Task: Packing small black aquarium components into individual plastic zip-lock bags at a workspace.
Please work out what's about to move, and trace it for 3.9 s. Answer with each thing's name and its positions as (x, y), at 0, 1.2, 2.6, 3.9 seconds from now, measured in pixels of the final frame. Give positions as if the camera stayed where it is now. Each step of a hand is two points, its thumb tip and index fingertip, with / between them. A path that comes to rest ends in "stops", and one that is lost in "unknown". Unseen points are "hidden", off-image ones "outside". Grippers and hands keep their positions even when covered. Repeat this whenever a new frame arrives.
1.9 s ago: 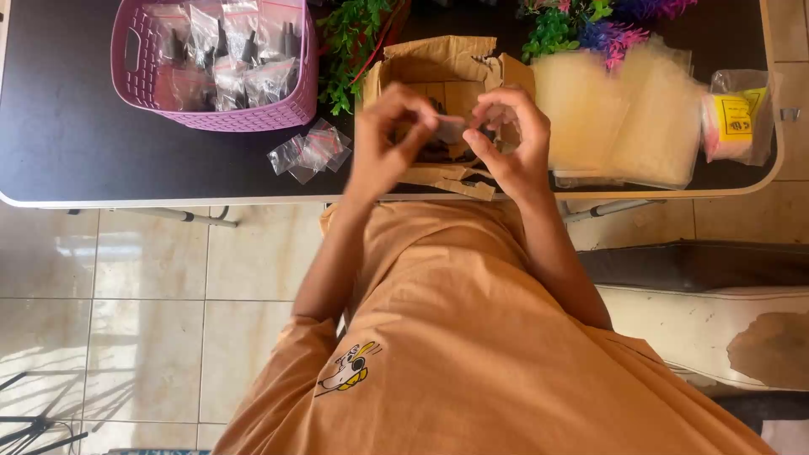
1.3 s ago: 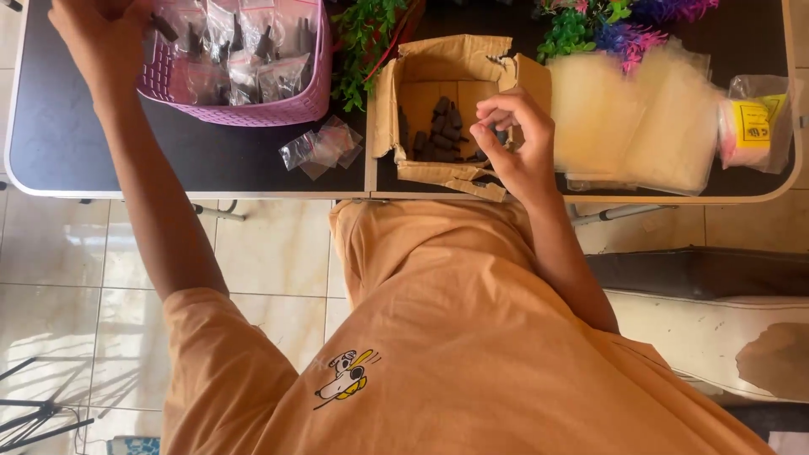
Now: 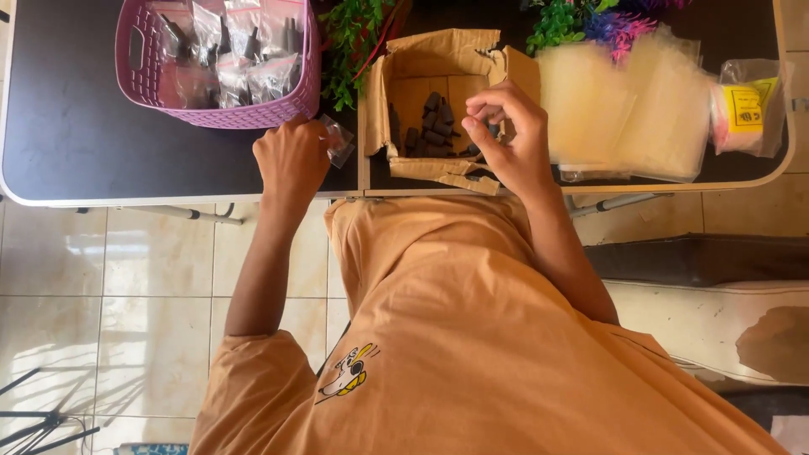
left hand: (326, 136)/(319, 143) (458, 130)/(452, 124) (473, 130)/(460, 111) (467, 133)/(455, 104)

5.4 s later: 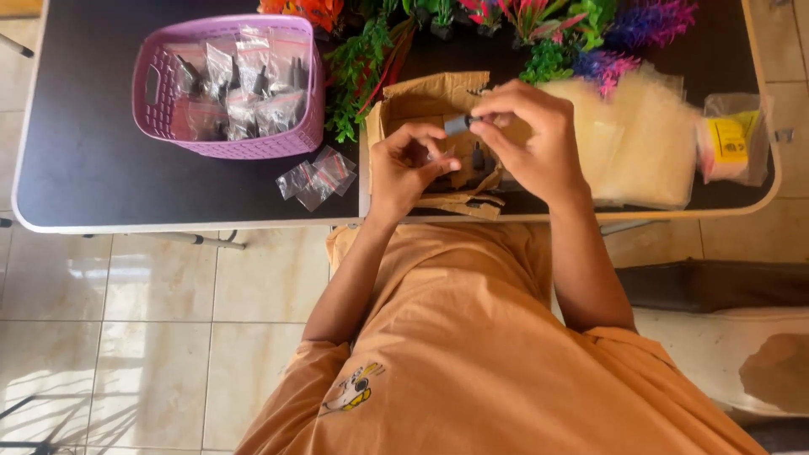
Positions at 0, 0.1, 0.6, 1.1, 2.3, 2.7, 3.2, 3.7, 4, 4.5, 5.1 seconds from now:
small clear zip-lock bag: (440, 157) (439, 156) (440, 150) (446, 153) (445, 143) (445, 141) (443, 131) (444, 131) (451, 133) (453, 135) (450, 142)
small black aquarium component: (458, 125) (457, 132) (453, 137) (457, 146) (458, 135) (450, 137) (449, 126) (445, 133) (451, 135) stops
left hand: (463, 165)/(445, 137) (461, 164)/(442, 132) (465, 162)/(445, 125) (465, 161)/(450, 126) (462, 156)/(454, 120) (461, 155)/(453, 117) (456, 147)/(446, 111) (458, 147)/(450, 111) (454, 142)/(450, 120) (449, 141)/(446, 126) (449, 142)/(447, 131)
right hand: (477, 123)/(472, 118) (475, 129)/(471, 124) (470, 144)/(462, 141) (474, 150)/(467, 151) (477, 127)/(470, 126) (461, 132)/(464, 138) (471, 126)/(457, 122) (461, 138)/(456, 126) (464, 137)/(470, 125) (454, 145)/(466, 110) (454, 141)/(451, 139)

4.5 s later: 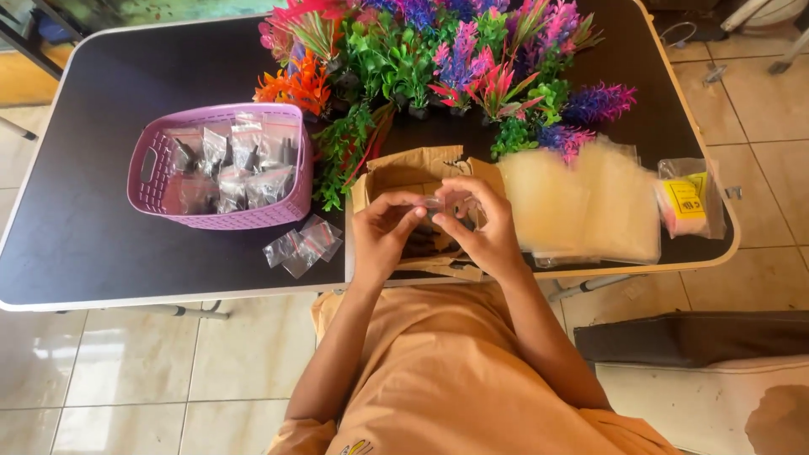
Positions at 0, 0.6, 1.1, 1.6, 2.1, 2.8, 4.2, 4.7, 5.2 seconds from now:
left hand: (429, 210)/(425, 196) (429, 211)/(426, 201) (418, 203)/(421, 203) (434, 213)/(431, 204) (429, 213)/(427, 207) (429, 210)/(428, 202) (429, 214)/(431, 212) stops
right hand: (433, 214)/(442, 181) (433, 210)/(430, 208) (430, 224)/(428, 195) (437, 220)/(432, 205) (433, 224)/(434, 193) (432, 215)/(431, 199) (433, 213)/(433, 215) stops

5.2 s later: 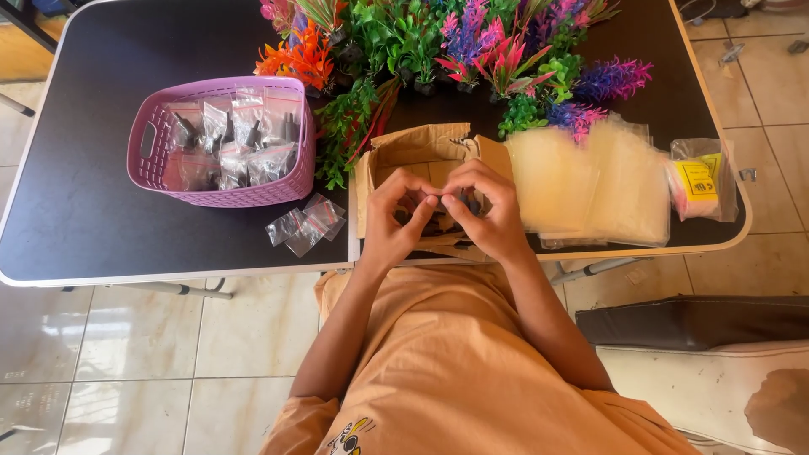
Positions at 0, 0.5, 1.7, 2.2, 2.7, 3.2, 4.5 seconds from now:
small clear zip-lock bag: (439, 196) (438, 197) (435, 198) (436, 199) (437, 196) (336, 154) (176, 132)
left hand: (435, 195)/(439, 190) (430, 196)/(432, 196) (430, 196)/(430, 196) (435, 198)/(433, 196) (433, 194)/(433, 192) (318, 143)/(322, 146) (220, 148)/(227, 137)

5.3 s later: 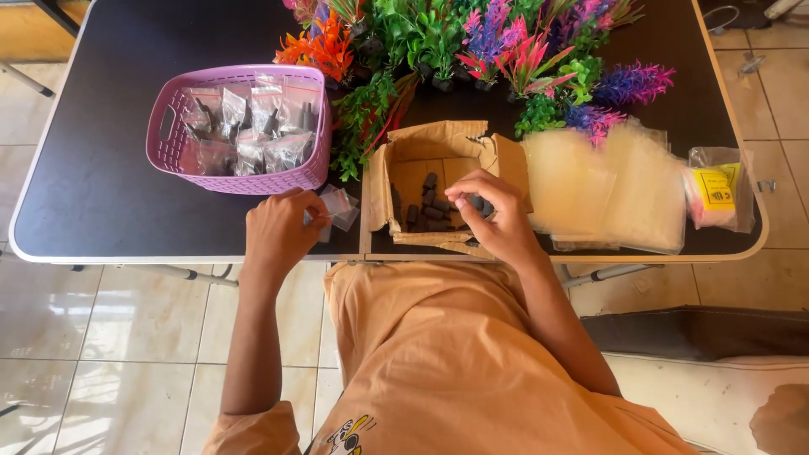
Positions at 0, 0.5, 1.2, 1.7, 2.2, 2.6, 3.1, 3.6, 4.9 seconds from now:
small clear zip-lock bag: (319, 217) (447, 186) (453, 192) (454, 197) (452, 195) (451, 194) (451, 190) (449, 184) (458, 167)
small black aquarium component: (479, 203) hidden hidden hidden hidden hidden hidden hidden (468, 155)
left hand: (321, 222)/(322, 215) (443, 180)/(452, 171) (465, 181)/(468, 174) (463, 186)/(463, 178) (466, 194)/(451, 185) (460, 176)/(461, 170) (460, 184)/(455, 176) (465, 181)/(461, 169) (477, 175)/(461, 160)
right hand: (455, 200)/(445, 197) (454, 200)/(445, 197) (444, 212)/(442, 208) (446, 212)/(443, 209) (448, 212)/(443, 207) (441, 215)/(439, 208) (460, 201)/(440, 189) (445, 201)/(447, 185) (471, 159)/(478, 146)

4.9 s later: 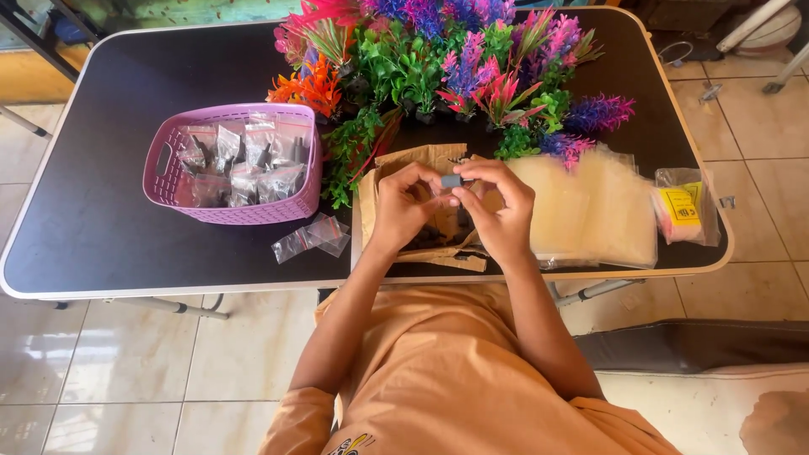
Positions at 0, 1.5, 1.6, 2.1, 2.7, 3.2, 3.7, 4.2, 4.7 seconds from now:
left hand: (461, 199)/(445, 186) (461, 200)/(458, 176) (461, 199)/(457, 177) (459, 197)/(456, 177) (453, 190)/(448, 173) (455, 190)/(452, 170) (443, 176)/(452, 166) (453, 184)/(449, 164) (450, 185)/(448, 182)
right hand: (454, 184)/(460, 172) (476, 182)/(472, 170) (474, 182)/(468, 176) (466, 188)/(450, 178) (437, 209)/(450, 162) (442, 200)/(455, 169) (449, 194)/(450, 178) (442, 194)/(444, 178) (452, 190)/(449, 185)

